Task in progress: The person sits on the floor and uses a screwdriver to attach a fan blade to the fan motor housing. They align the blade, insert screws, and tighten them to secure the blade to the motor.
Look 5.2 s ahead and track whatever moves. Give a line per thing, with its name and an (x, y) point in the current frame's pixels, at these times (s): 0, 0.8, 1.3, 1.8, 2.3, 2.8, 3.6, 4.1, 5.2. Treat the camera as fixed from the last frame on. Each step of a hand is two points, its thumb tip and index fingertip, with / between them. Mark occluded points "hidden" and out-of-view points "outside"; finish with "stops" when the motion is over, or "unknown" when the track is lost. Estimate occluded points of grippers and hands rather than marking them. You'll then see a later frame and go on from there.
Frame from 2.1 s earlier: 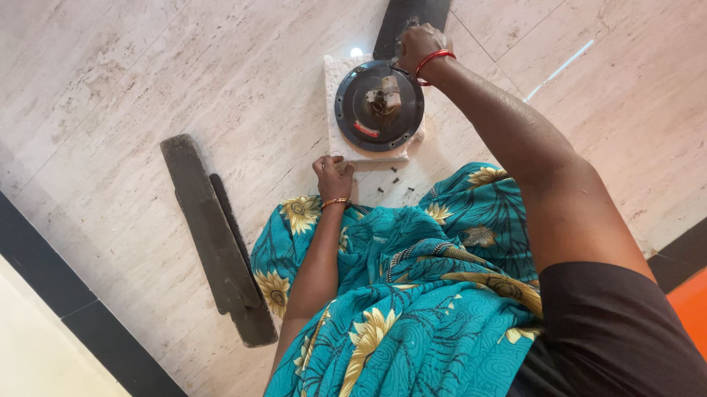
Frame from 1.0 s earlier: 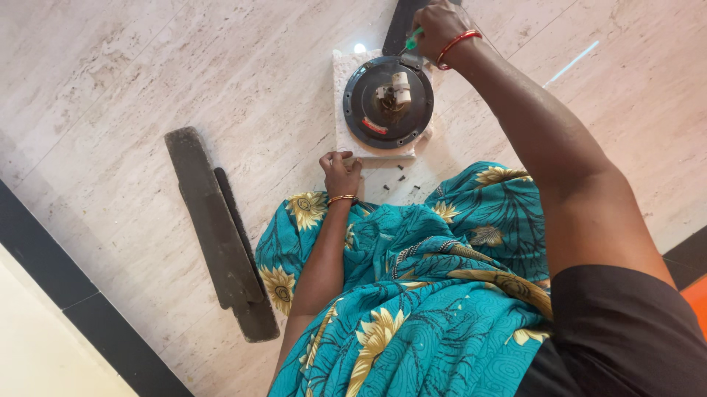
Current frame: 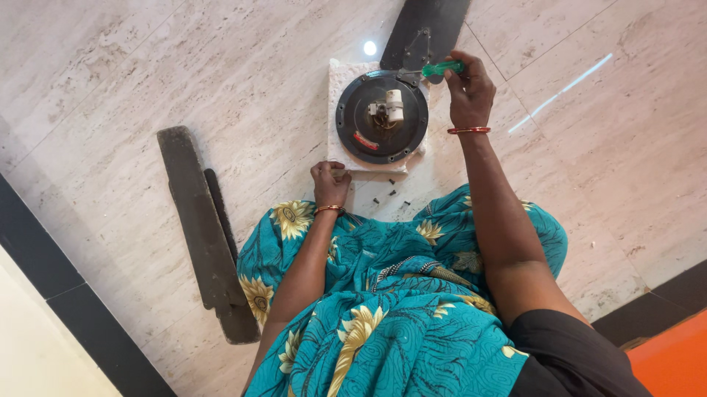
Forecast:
green-handled screwdriver: (433, 71) (434, 72) (431, 72) (432, 69) (426, 72) (416, 71) (420, 78) (404, 74) (410, 74)
right hand: (447, 72)/(453, 55) (448, 71)/(455, 53) (444, 68)/(453, 52) (444, 61)/(454, 55) (436, 66)/(447, 54) (420, 68)/(426, 61) (429, 71)/(434, 68) (406, 65)/(415, 63) (415, 62)/(415, 53)

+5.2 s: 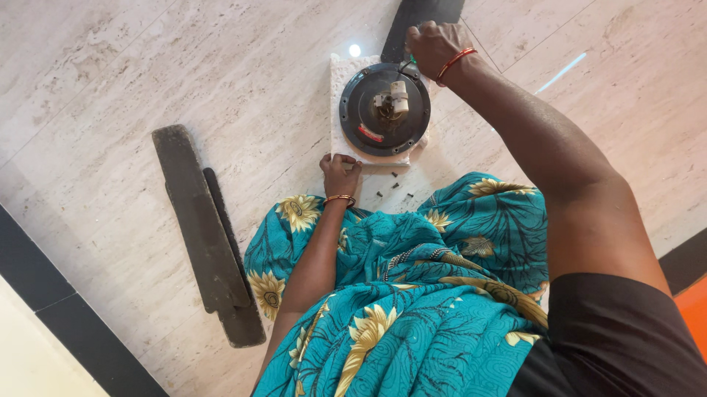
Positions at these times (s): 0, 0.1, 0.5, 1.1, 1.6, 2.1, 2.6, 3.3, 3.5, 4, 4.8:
green-handled screwdriver: (410, 60) (409, 60) (403, 63) (406, 56) (405, 51) (412, 45) (439, 65) (433, 63) (434, 62) (429, 59) (424, 58)
right hand: (415, 47)/(414, 39) (422, 57)/(415, 41) (397, 53)/(408, 37) (410, 45)/(404, 46) (402, 47)/(404, 32) (418, 37)/(407, 27) (449, 65)/(458, 52) (444, 64)/(451, 51) (443, 62)/(450, 49) (438, 62)/(444, 48) (433, 58)/(434, 46)

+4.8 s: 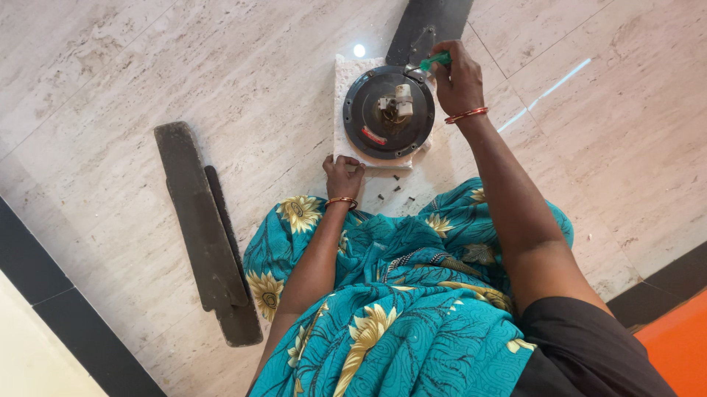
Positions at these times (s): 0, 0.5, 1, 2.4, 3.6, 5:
green-handled screwdriver: (429, 64) (417, 62) (412, 64) (411, 66) (408, 69) (414, 63)
right hand: (438, 65)/(439, 53) (429, 55)/(426, 43) (416, 55)/(416, 53) (418, 66)/(404, 44) (402, 66)/(407, 42) (424, 57)/(412, 35)

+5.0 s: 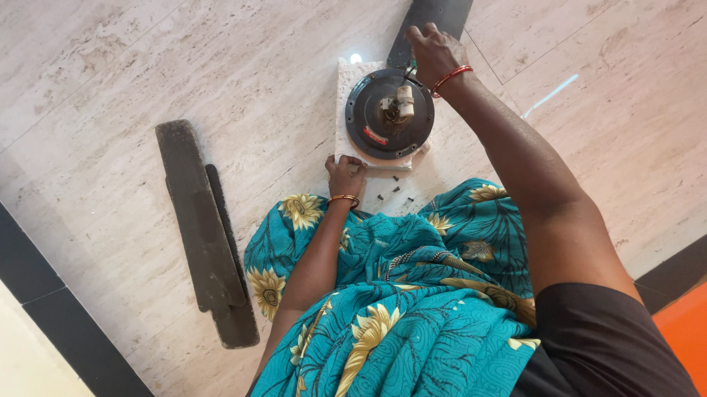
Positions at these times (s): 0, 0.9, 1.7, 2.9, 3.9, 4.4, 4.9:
green-handled screwdriver: (413, 64) (485, 94) (477, 97) (470, 98) (468, 95) (466, 98) (482, 95)
left hand: (366, 165)/(357, 162) (361, 158)/(353, 153) (404, 62)/(401, 56) (402, 58)/(402, 57) (409, 60)/(407, 55) (414, 44)/(409, 42) (277, 132)/(277, 134)
right hand: (423, 59)/(412, 36) (497, 92)/(498, 84) (495, 87)/(494, 82) (486, 87)/(485, 82) (486, 82)/(483, 76) (482, 85)/(480, 80) (497, 80)/(496, 76)

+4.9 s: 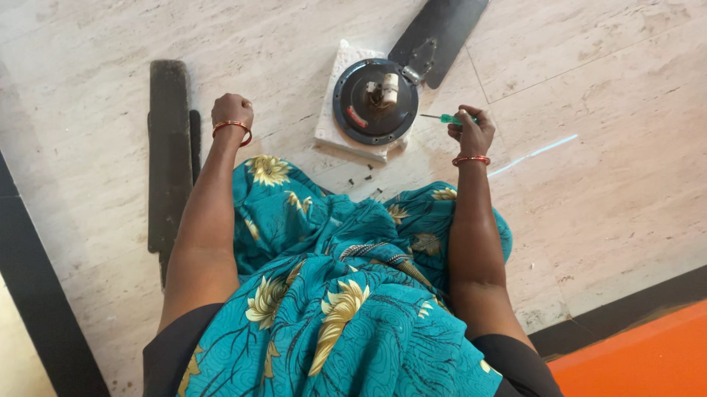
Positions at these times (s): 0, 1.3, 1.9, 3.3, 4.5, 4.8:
green-handled screwdriver: (447, 119) (446, 127) (470, 98) (457, 107) (441, 144) (439, 146)
dark fan blade: (447, 22) (447, 22) outside outside (163, 149) (166, 146)
left hand: (251, 103)/(250, 105) (355, 164)/(347, 164) (438, 78)/(440, 34) (350, 38)/(286, 5) (227, 220)/(186, 204) (210, 205)/(196, 205)
right hand: (463, 110)/(463, 107) (460, 120)/(461, 118) (489, 93)/(489, 90) (474, 98)/(474, 96) (455, 136)/(454, 135) (452, 137)/(452, 135)

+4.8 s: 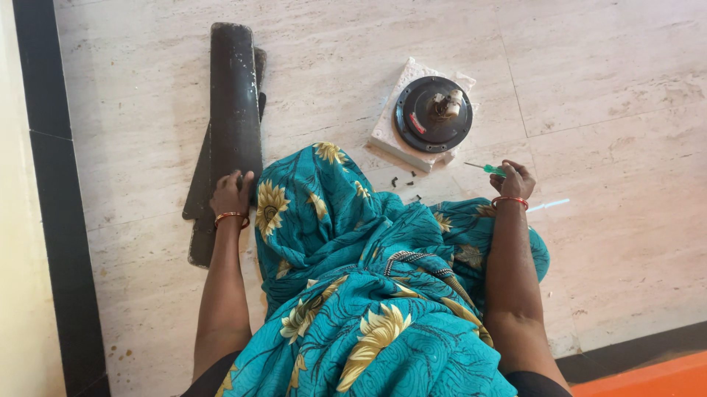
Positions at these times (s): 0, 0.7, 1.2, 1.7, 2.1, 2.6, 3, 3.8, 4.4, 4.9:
green-handled screwdriver: (489, 169) (480, 168) (476, 159) (474, 171) (472, 172) (469, 170) (467, 167) (462, 170) (486, 178) hidden
dark fan blade: (235, 110) (252, 93) stops
dark fan blade: (202, 171) (202, 171) (202, 167) (205, 157) (208, 143) (216, 123) (221, 119) (243, 112) (193, 59) (335, 68)
left hand: (251, 175)/(238, 172) (289, 149)/(291, 147) (204, 212)/(178, 209) (195, 193)/(181, 197) (195, 178)/(180, 193) (179, 177)/(169, 190) (172, 176)/(162, 190) (200, 185)/(193, 181) (206, 128)/(208, 128) (342, 123)/(343, 115)
right hand: (505, 162)/(505, 161) (498, 161)/(498, 160) (495, 158)/(494, 155) (493, 167)/(493, 165) (490, 167)/(489, 165) (487, 165)/(487, 163) (484, 162)/(484, 160) (479, 165)/(482, 163) (478, 169)/(479, 162) (387, 173)/(401, 141)

